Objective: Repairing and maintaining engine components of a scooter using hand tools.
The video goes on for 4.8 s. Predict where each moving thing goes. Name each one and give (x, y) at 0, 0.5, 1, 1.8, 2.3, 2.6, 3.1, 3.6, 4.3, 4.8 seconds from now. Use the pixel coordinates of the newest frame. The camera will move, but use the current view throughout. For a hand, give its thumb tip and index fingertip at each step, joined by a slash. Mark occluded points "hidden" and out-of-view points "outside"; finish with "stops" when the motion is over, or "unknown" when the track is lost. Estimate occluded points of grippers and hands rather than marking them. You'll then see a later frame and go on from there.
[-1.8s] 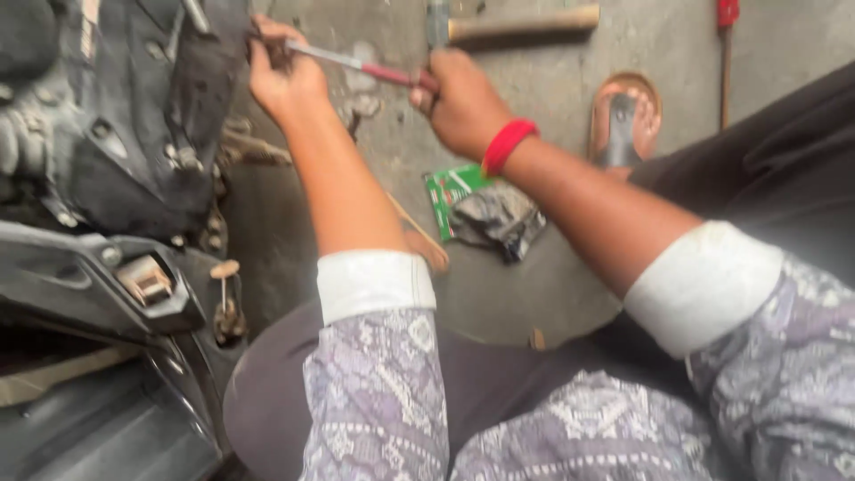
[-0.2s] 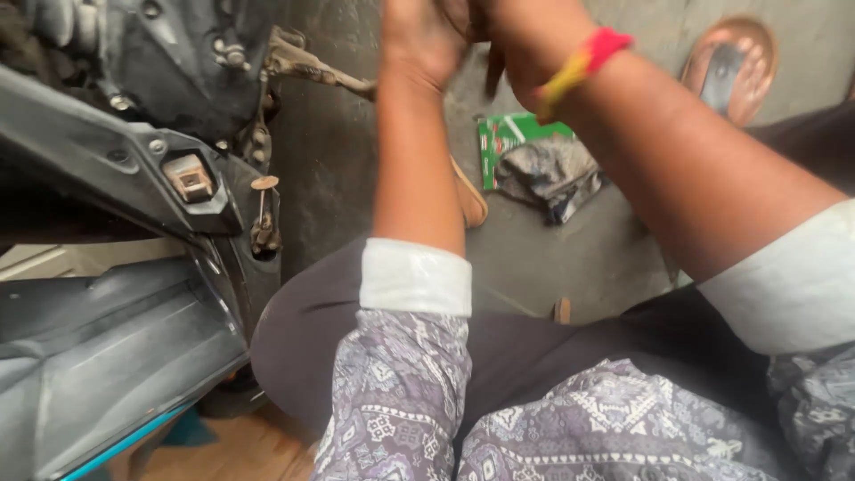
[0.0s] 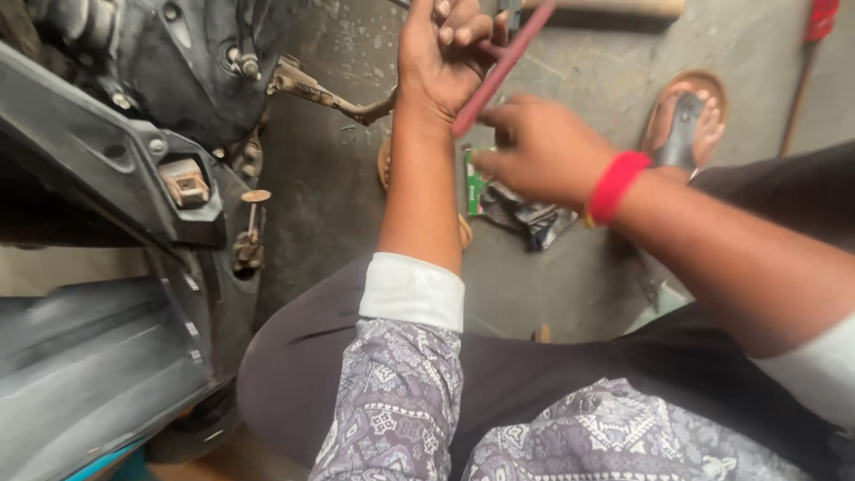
red T-handle socket wrench: (470, 40) hidden hidden (454, 26) (450, 18) (438, 7) (421, 39) (443, 29) (445, 17) (463, 20)
right hand: (501, 106)/(486, 93) (568, 47)/(561, 47) (580, 37)/(563, 31) (589, 79)/(587, 80) (565, 94)/(574, 99) (555, 90)/(547, 90) (498, 77)/(505, 31) (460, 58)/(472, 46) (469, 43)/(482, 46) (484, 61)/(498, 60)

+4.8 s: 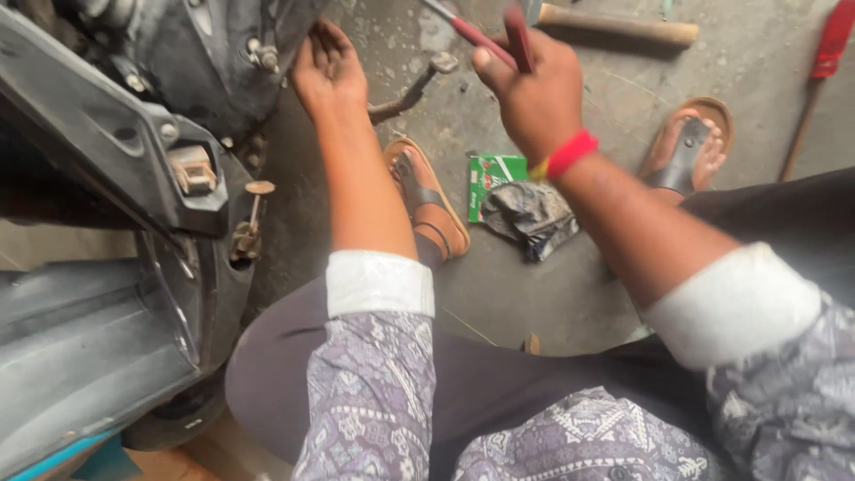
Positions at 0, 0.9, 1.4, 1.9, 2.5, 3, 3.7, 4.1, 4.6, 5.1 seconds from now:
red T-handle socket wrench: (456, 21) (398, 97) (411, 67) (419, 54) (403, 79) (396, 100) (388, 90) (416, 75) (396, 105) (370, 133)
left hand: (303, 37)/(308, 24) (289, 18)/(296, 8) (291, 19)/(294, 15) (343, 1)/(377, 25) (327, 14)/(348, 37) (334, 24)/(352, 47) (326, 19)/(340, 32) (318, 41)/(312, 36) (319, 40)/(321, 30) (360, 85)/(369, 76)
right hand: (473, 65)/(487, 65) (404, 146)/(418, 130) (458, 110)/(460, 95) (527, 71)/(519, 96) (485, 135)/(511, 99) (459, 155)/(439, 128) (449, 135)/(466, 120) (459, 132)/(456, 107) (405, 153)/(368, 127) (413, 168)/(387, 135)

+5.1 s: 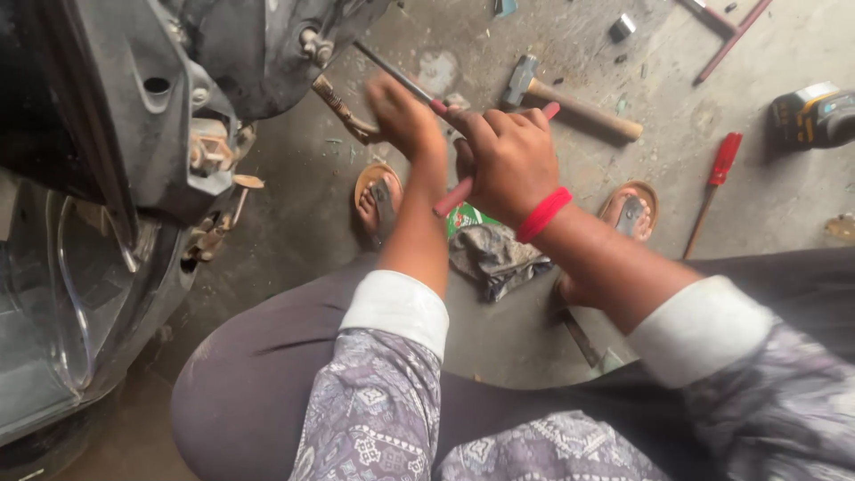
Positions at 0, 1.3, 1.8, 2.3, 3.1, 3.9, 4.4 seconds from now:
red T-handle socket wrench: (434, 104) (421, 183) (386, 174) (378, 144) (409, 152) (385, 113) (381, 123)
left hand: (392, 77)/(399, 74) (332, 132)/(345, 134) unknown
right hand: (463, 147)/(453, 109) (451, 208)/(451, 187) (406, 206)/(410, 184) (397, 188)/(405, 166) (483, 178)/(495, 183) (470, 205)/(486, 202) (445, 201)/(453, 196)

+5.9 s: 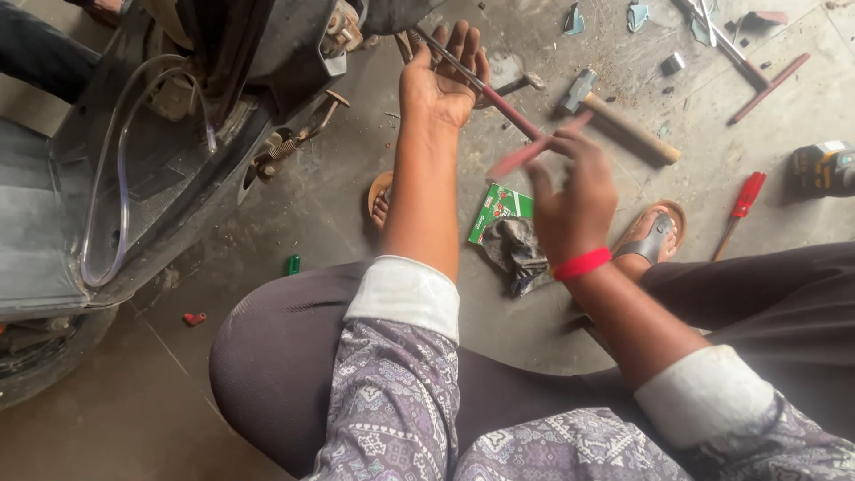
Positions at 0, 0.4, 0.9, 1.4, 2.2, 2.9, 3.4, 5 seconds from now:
red T-handle socket wrench: (486, 91) (474, 99) (471, 103) (473, 106) (468, 117) (460, 76) (425, 21) outside
left hand: (419, 40)/(440, 28) (415, 38)/(432, 27) (402, 36)/(416, 20) (406, 39)/(411, 33) (395, 45)/(402, 40) outside outside outside
right hand: (529, 165)/(545, 136) (512, 160)/(543, 133) (510, 138)/(509, 151) (495, 129)/(492, 149) (494, 127)/(499, 149) (512, 103)/(511, 79) (462, 65)/(461, 51) (591, 111)/(592, 114)

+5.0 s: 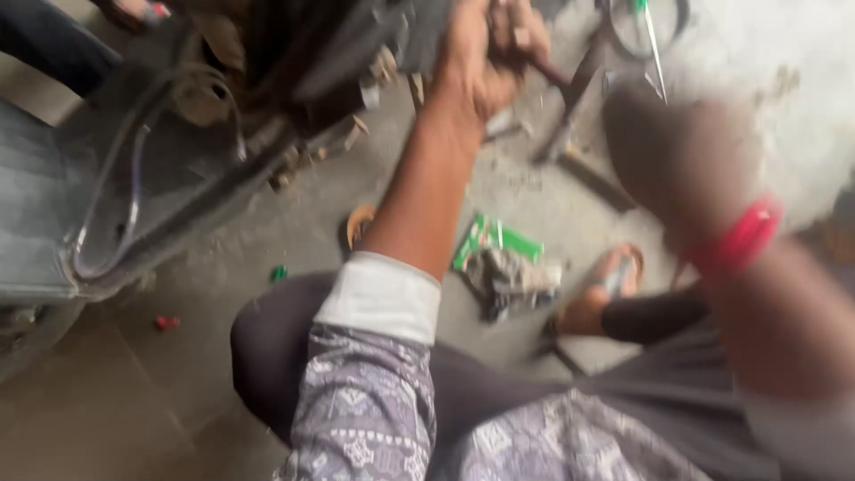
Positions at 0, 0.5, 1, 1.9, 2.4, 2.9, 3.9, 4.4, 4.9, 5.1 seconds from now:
red T-handle socket wrench: (524, 51) (521, 15) (515, 46) (499, 48) (473, 61) (475, 60) hidden hidden (538, 139) (603, 99)
small silver bolt: hidden hidden hidden hidden hidden hidden (477, 186) (444, 149) (434, 149) (436, 138)
left hand: outside/(495, 22) outside/(470, 24) outside/(457, 27) (452, 8)/(443, 38) outside/(429, 21) (449, 37)/(471, 66) (468, 181)/(474, 187) (450, 163)/(449, 173) (439, 158)/(441, 168) (439, 148)/(443, 156)
right hand: (603, 167)/(601, 170) (552, 204)/(552, 209) (620, 133)/(613, 150) (616, 99)/(615, 87) (584, 97)/(555, 71) (532, 95)/(545, 98) unknown

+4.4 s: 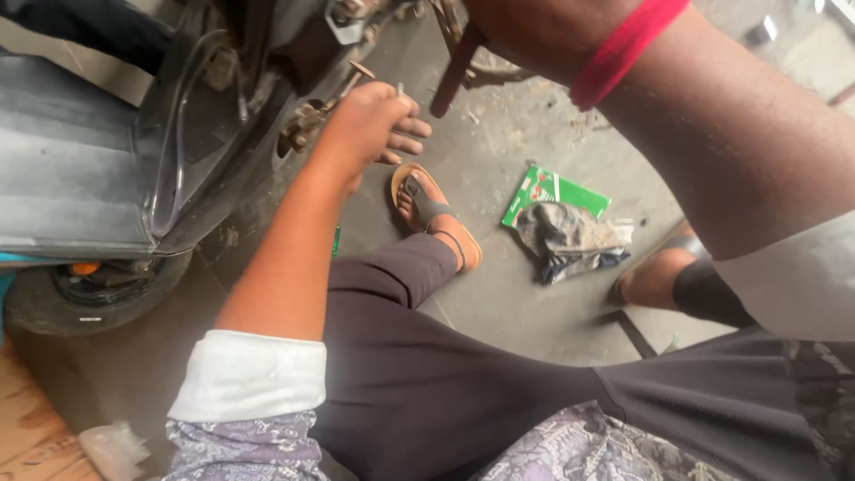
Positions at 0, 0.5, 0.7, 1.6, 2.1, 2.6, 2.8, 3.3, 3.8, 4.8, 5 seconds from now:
red T-handle socket wrench: hidden (457, 71) (502, 9) (443, 36) (442, 17) outside outside outside outside outside outside
small silver bolt: (399, 91) (389, 93) (387, 79) outside outside outside outside outside outside outside outside
left hand: (406, 106)/(412, 117) (394, 102)/(403, 112) (390, 91)/(400, 100) outside outside outside/(376, 7) outside outside outside outside outside

